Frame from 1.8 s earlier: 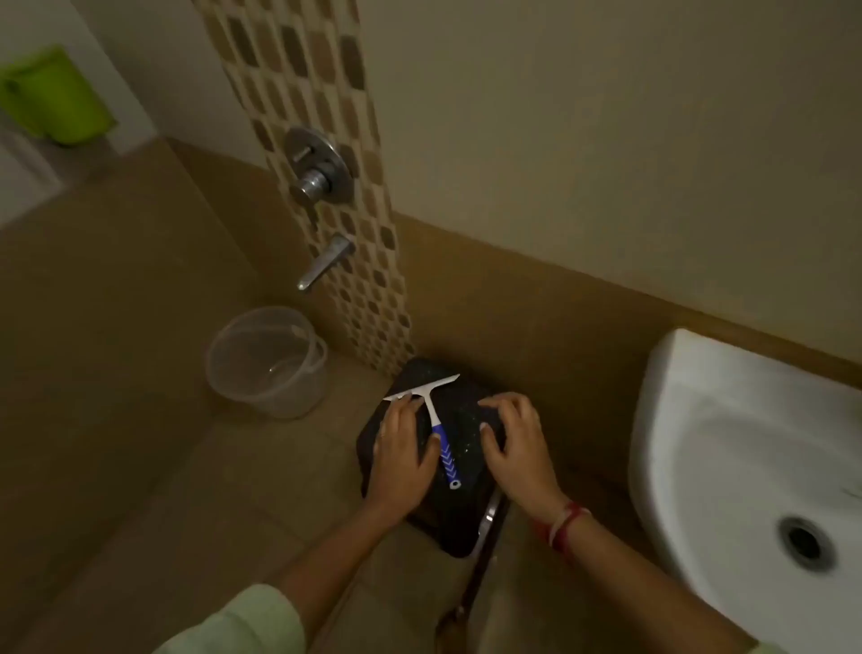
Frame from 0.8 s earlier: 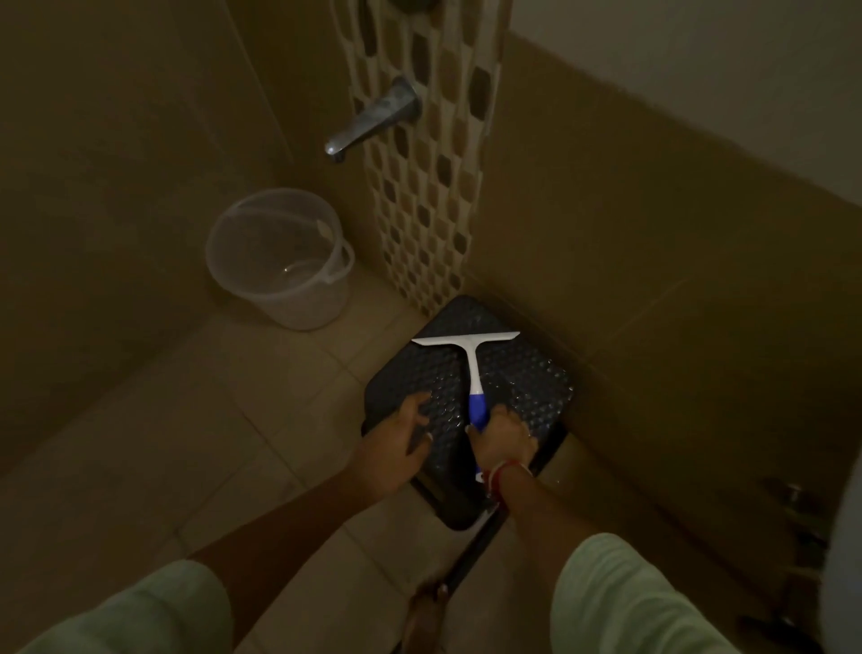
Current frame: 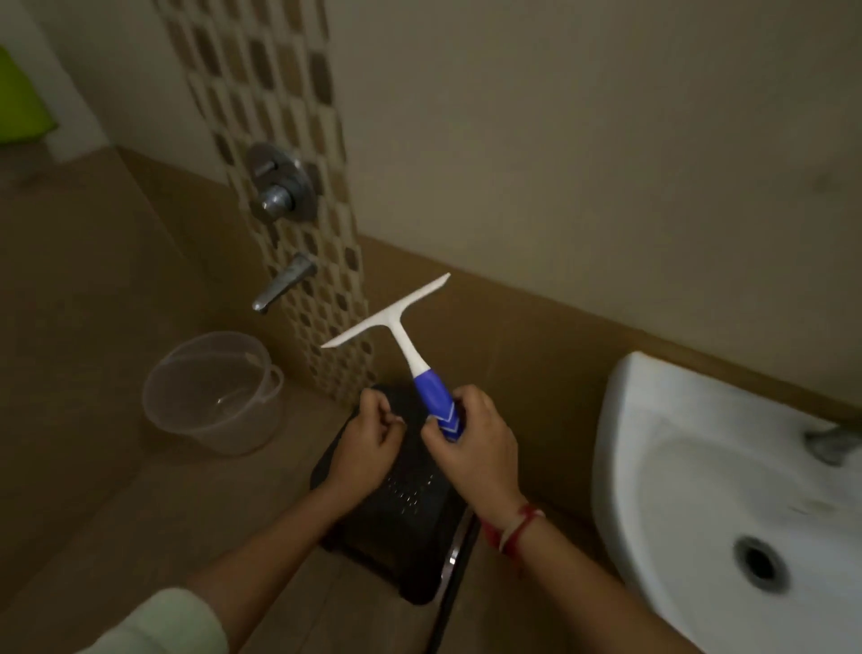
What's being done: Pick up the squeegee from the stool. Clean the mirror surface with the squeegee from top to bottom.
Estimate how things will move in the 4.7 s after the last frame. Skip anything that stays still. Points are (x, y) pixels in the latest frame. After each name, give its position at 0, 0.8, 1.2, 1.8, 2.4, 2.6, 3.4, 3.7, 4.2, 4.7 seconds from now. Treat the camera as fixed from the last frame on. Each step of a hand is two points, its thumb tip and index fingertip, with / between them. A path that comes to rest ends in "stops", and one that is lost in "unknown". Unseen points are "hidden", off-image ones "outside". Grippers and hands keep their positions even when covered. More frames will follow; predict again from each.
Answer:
left hand: (399, 422)/(390, 414) outside unknown

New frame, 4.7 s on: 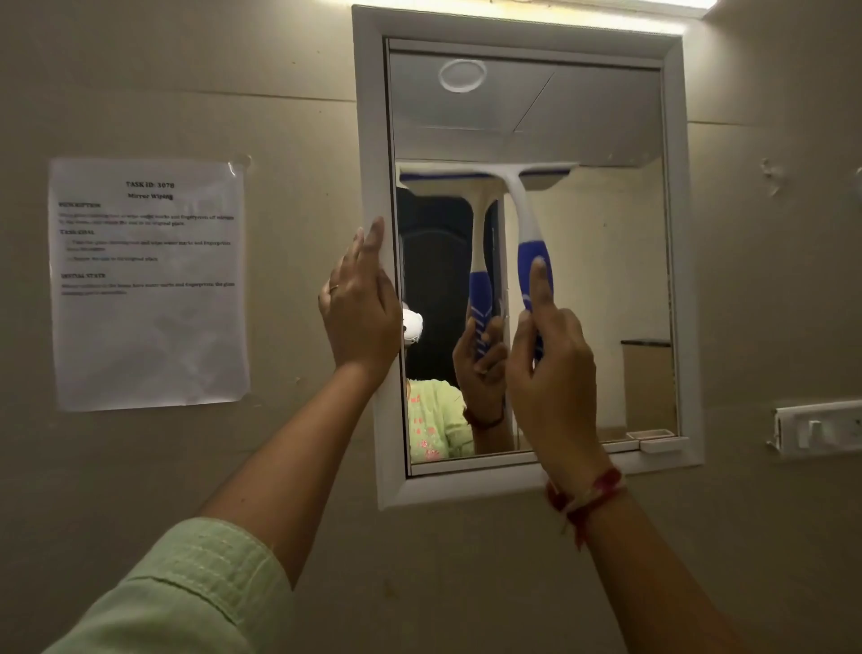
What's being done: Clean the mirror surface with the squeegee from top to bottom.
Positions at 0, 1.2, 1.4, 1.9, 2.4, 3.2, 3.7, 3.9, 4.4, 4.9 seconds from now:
white squeegee with blue handle: (529, 235) (525, 342) (524, 304) (528, 371) (529, 412) (530, 406) (530, 440) (529, 477) (528, 463) (531, 483)
left hand: (380, 262)/(374, 222) (380, 274)/(372, 231) (379, 276)/(372, 233) (379, 293)/(372, 250) (377, 302)/(371, 258) (378, 318)/(372, 275) (374, 319)/(372, 275) (375, 319)/(372, 276) (372, 318)/(371, 277) (374, 320)/(376, 282)
right hand: (514, 316)/(554, 260) (509, 427)/(537, 374) (512, 385)/(545, 331) (515, 458)/(541, 401) (509, 493)/(539, 440) (513, 487)/(538, 437) (509, 523)/(535, 474) (509, 559)/(533, 509) (515, 544)/(536, 494) (509, 567)/(537, 518)

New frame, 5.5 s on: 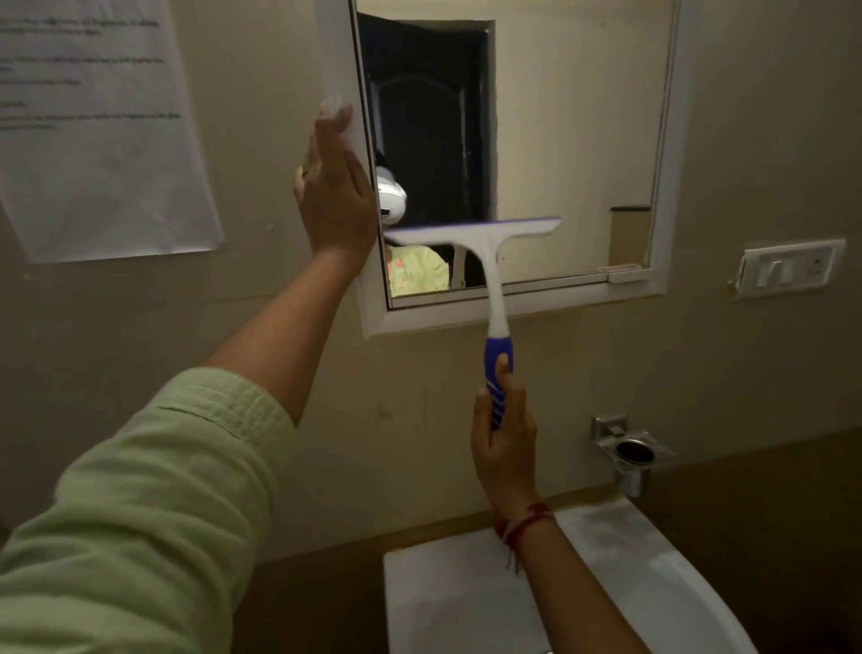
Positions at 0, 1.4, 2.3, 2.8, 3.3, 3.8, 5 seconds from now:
white squeegee with blue handle: (498, 329) (504, 388) (547, 247) outside outside outside (585, 22)
left hand: (339, 145)/(338, 116) (341, 143)/(339, 117) (340, 141)/(342, 116) (343, 143)/(338, 91) stops
right hand: (473, 390)/(501, 352) (483, 443)/(498, 410) (523, 324)/(553, 280) (552, 96)/(596, 34) outside (555, 15)/outside (564, 108)/(588, 64)

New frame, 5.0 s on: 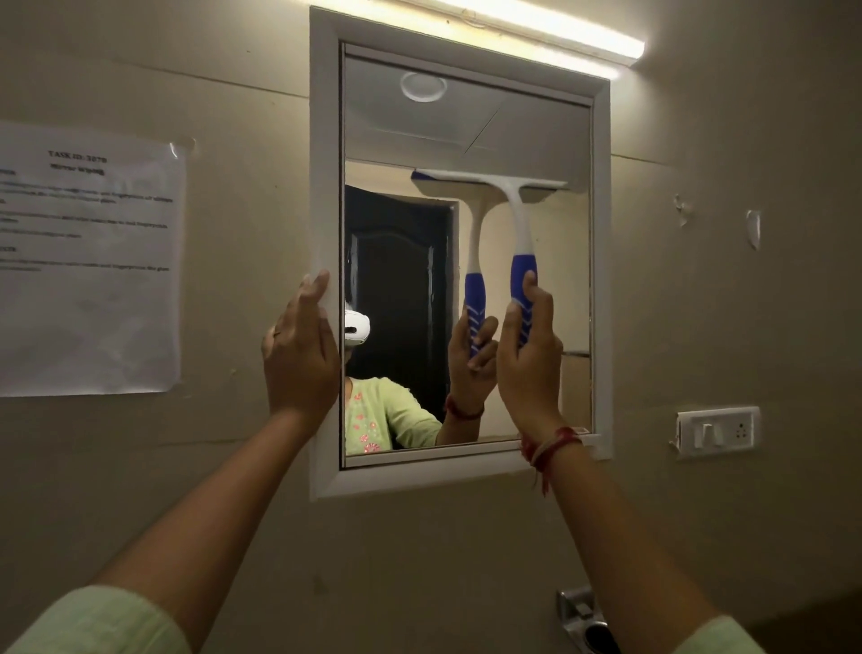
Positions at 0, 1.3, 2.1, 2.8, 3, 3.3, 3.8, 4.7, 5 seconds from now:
white squeegee with blue handle: (523, 248) (523, 271) (529, 383) (530, 381) (536, 371) (533, 418) (527, 436) (522, 430) (524, 449)
right hand: (509, 305)/(527, 274) (508, 332)/(522, 296) (513, 450)/(521, 412) (511, 441)/(522, 408) (517, 432)/(533, 398) (520, 483)/(528, 448) (512, 503)/(526, 464) (511, 497)/(523, 463) (514, 515)/(524, 482)

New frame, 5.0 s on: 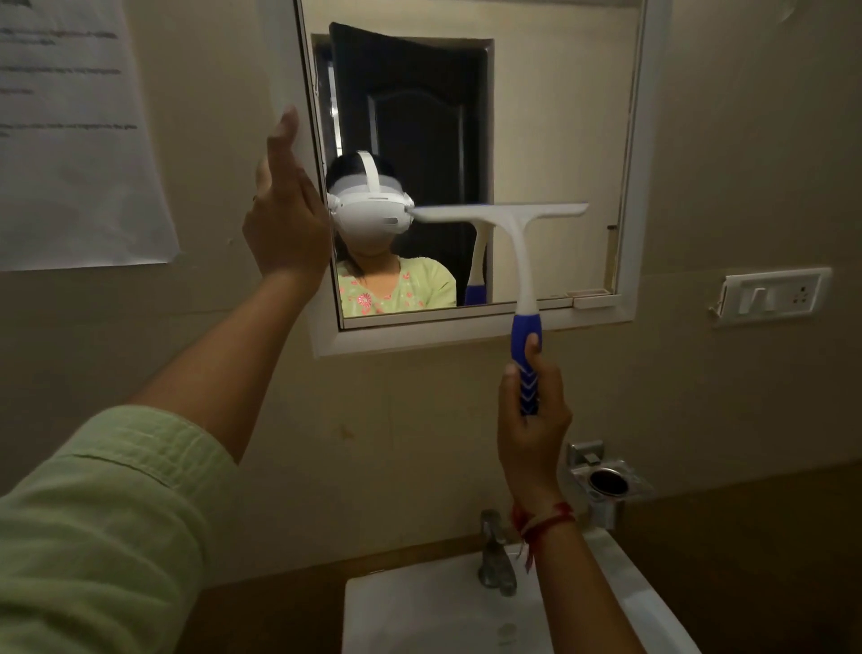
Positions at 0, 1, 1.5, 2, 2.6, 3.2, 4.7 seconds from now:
white squeegee with blue handle: (527, 306) (535, 368) (545, 374) (546, 375) (544, 395) (552, 389) outside
left hand: (291, 164)/(287, 113) (287, 158)/(282, 139) (287, 159)/(281, 141) (288, 160)/(282, 141) (286, 162)/(270, 133) (286, 162)/(262, 123) (289, 158)/(283, 128)
right hand: (511, 370)/(525, 340) (515, 430)/(535, 397) (525, 434)/(544, 399) (526, 434)/(547, 401) (525, 455)/(544, 419) (533, 455)/(550, 418) (585, 31)/outside

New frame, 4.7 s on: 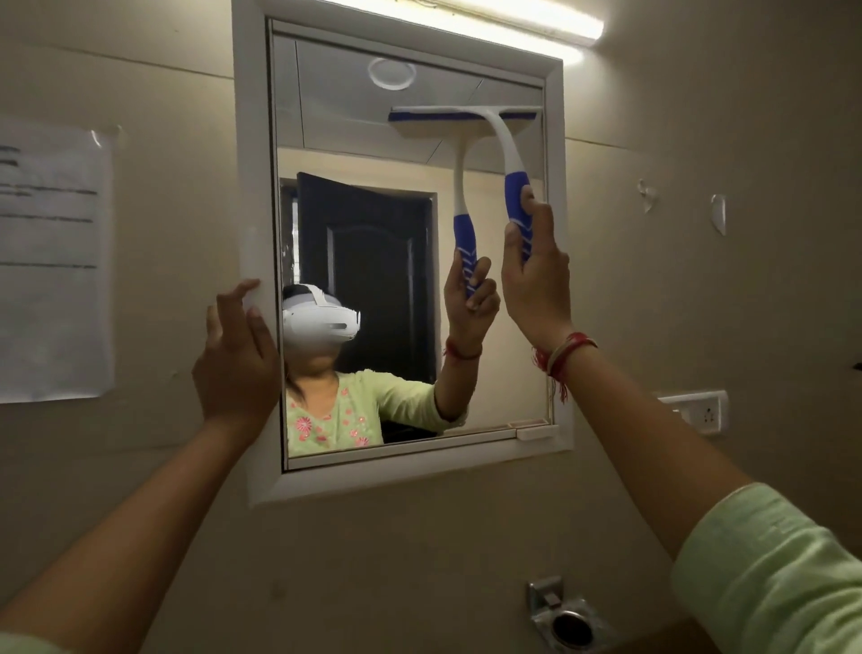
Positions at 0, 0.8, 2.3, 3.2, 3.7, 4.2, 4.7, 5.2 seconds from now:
white squeegee with blue handle: (513, 166) (521, 174) (524, 344) (524, 345) (522, 360) (524, 403) (518, 463) (512, 484)
right hand: (505, 226)/(523, 192) (513, 233)/(530, 202) (513, 408)/(527, 371) (514, 405)/(529, 370) (511, 425)/(525, 387) (517, 473)/(529, 431) (507, 532)/(518, 500) (493, 554)/(507, 517)

